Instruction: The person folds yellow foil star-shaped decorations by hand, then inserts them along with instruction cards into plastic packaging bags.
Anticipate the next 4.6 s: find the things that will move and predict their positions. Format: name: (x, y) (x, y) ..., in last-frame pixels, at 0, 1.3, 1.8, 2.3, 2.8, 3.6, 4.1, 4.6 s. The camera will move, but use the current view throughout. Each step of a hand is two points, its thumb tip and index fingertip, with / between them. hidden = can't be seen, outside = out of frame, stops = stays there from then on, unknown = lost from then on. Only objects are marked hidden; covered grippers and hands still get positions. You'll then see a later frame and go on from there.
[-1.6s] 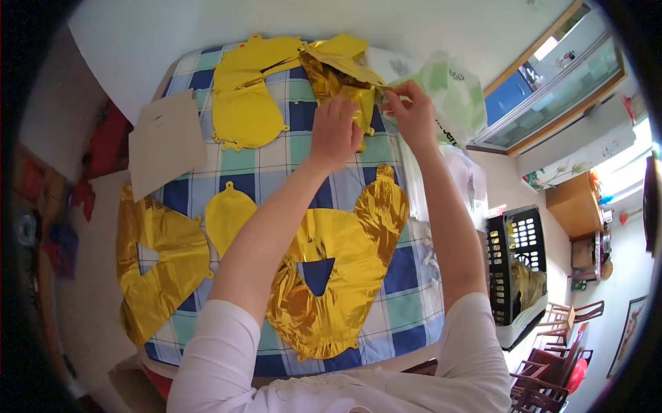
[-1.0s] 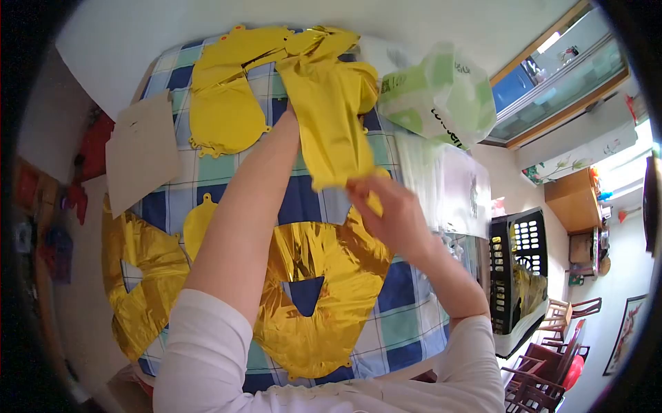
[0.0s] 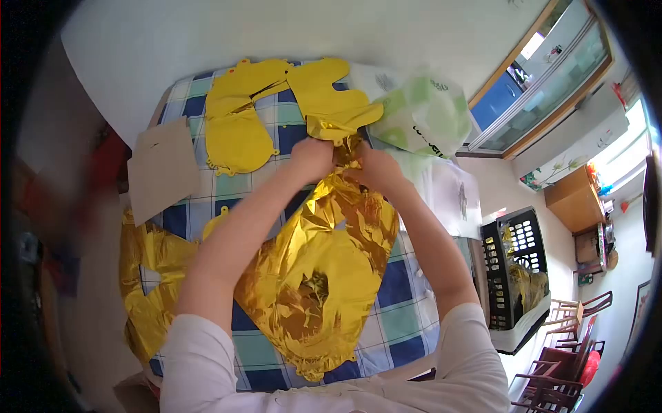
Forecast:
gold foil E-shaped balloon: (331, 212) (311, 273) (301, 262) (304, 283) (301, 282) (305, 287) (304, 284) (294, 279)
left hand: (332, 161)/(327, 147) (287, 331)/(286, 312) (298, 339)/(296, 320) (269, 322)/(258, 301) (265, 321)/(257, 298) (300, 347)/(299, 328) (301, 348)/(299, 329) (249, 253)/(249, 236)
right hand: (345, 173)/(361, 156) (342, 279)/(343, 259) (341, 184)/(349, 174) (311, 330)/(305, 309) (312, 328)/(306, 308) (341, 303)/(342, 282) (342, 303)/(343, 281) (316, 253)/(311, 227)

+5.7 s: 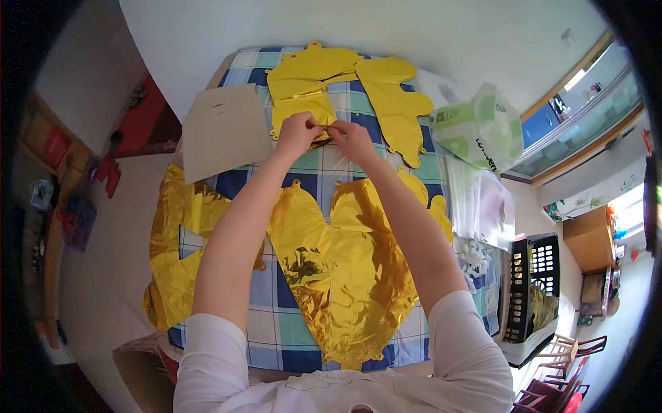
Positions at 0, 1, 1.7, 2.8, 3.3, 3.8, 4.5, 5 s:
gold foil curved letter balloon with red valve: (302, 98) (322, 101) (378, 250) (385, 261) (372, 260) (367, 276) (371, 268) (359, 269)
left hand: (319, 128)/(313, 126) (323, 125)/(325, 132) (357, 333)/(365, 229) (365, 342)/(373, 319) (350, 318)/(340, 292) (340, 315)/(345, 300) (357, 317)/(363, 299) (317, 281)/(315, 261)
right hand: (331, 129)/(333, 130) (371, 105)/(368, 92) (445, 279)/(390, 280) (454, 219)/(469, 194) (431, 206)/(450, 196) (404, 271)/(411, 254) (403, 270)/(407, 254) (384, 277)/(391, 256)

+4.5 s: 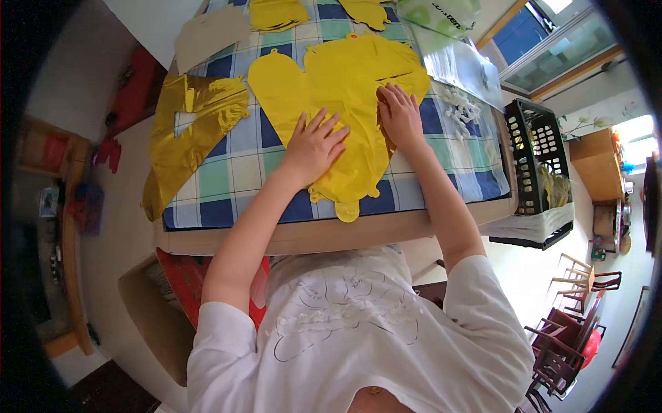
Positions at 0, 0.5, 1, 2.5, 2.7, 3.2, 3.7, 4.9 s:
gold foil curved letter balloon with red valve: (352, 108) (340, 110) (335, 111) (358, 105) (348, 108) (345, 109) (357, 101) (361, 100)
left hand: (342, 148)/(345, 129) (298, 117)/(294, 99) (303, 116)/(298, 96) (348, 129)/(350, 106) (308, 105)/(306, 85) (306, 104)/(305, 84) (355, 130)/(358, 110) (355, 131)/(359, 110)
right hand: (383, 103)/(383, 89) (361, 102)/(363, 82) (353, 107)/(351, 88) (386, 108)/(386, 93) stops

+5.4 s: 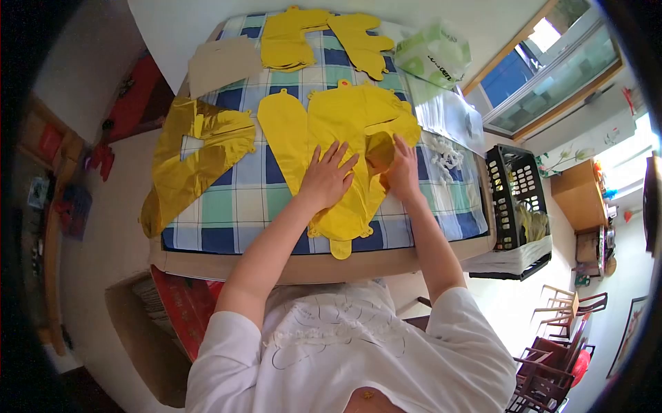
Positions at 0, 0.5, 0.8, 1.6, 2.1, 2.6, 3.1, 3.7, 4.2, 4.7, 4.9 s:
gold foil curved letter balloon with red valve: (350, 145) (348, 144) (347, 142) (347, 140) (349, 140) (343, 139) (339, 138) stops
left hand: (351, 174)/(355, 155) (351, 175)/(350, 156) (349, 168)/(345, 142) (352, 177)/(354, 160) stops
right hand: (391, 159)/(388, 142) (364, 164)/(361, 147) (361, 166)/(361, 148) (367, 161)/(361, 146) (401, 113)/(404, 110) (384, 87)/(389, 88) (363, 121)/(362, 107) (365, 110)/(365, 102) (359, 103)/(360, 93) (351, 107)/(356, 91) (382, 97)/(394, 92)

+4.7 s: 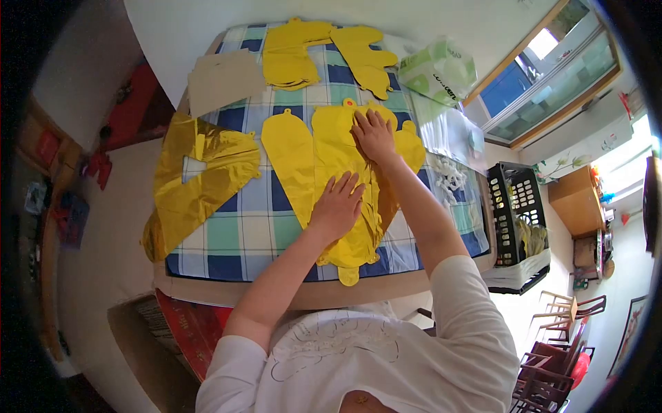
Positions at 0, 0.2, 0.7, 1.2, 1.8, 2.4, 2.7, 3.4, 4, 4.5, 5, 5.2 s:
gold foil curved letter balloon with red valve: (343, 163) (343, 163) (345, 162) (342, 163) (343, 162) (341, 176) (342, 179) (341, 161) (340, 163) (343, 162) (347, 169) (347, 168)
gold foil V-shaped balloon: (291, 160) (291, 160) (291, 160) (291, 160) (291, 160) (291, 160) (291, 160) (291, 160) (291, 160) (291, 160) (300, 182) (311, 197)
left hand: (359, 205)/(361, 185) (358, 205)/(360, 185) (358, 205)/(361, 185) (359, 204)/(362, 185) (359, 204)/(360, 185) (302, 182)/(303, 163) (301, 184)/(301, 165) unknown
right hand: (356, 128)/(361, 111) (387, 118)/(399, 111) (381, 116)/(380, 108) (360, 134)/(359, 121) (371, 155)/(376, 155) (366, 155)/(371, 156) (369, 155)/(375, 157) (371, 156)/(365, 146) (366, 117)/(361, 108) (393, 131)/(399, 121) (403, 173)/(412, 176) (400, 165)/(394, 163)

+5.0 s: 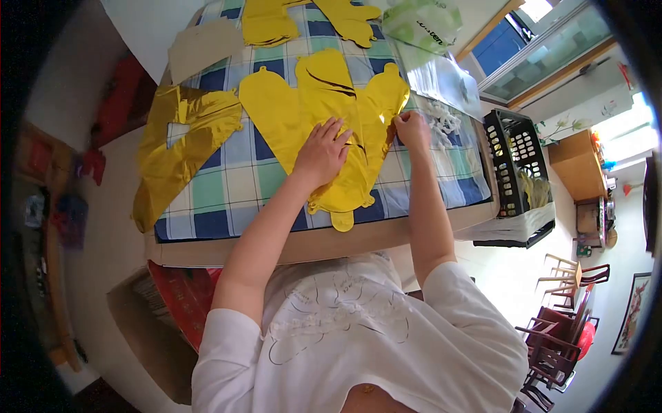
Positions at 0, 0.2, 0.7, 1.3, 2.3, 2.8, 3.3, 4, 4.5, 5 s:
gold foil curved letter balloon with red valve: (331, 112) (331, 111) (329, 110) (320, 110) (334, 169) (339, 174) (339, 176) (338, 177) (337, 180) (327, 170)
gold foil V-shaped balloon: (277, 119) (286, 120) (279, 113) (279, 110) (277, 109) (277, 109) (279, 112) (274, 111) (275, 110) (259, 95)
left hand: (346, 148)/(348, 130) (345, 147)/(348, 129) (345, 149)/(347, 131) (346, 147)/(343, 136) (338, 131)/(335, 117) (338, 133)/(336, 117) (339, 132)/(336, 116) (336, 132)/(335, 116) (336, 133)/(334, 117) (308, 94)/(296, 88)
right hand: (392, 116)/(403, 119) (385, 101)/(379, 101) (362, 118)/(359, 97) (348, 120)/(343, 107) (349, 121)/(340, 104) (358, 122)/(347, 112) (390, 174)/(370, 169) (397, 192)/(372, 181) (362, 114)/(353, 95) (337, 110)/(333, 94)

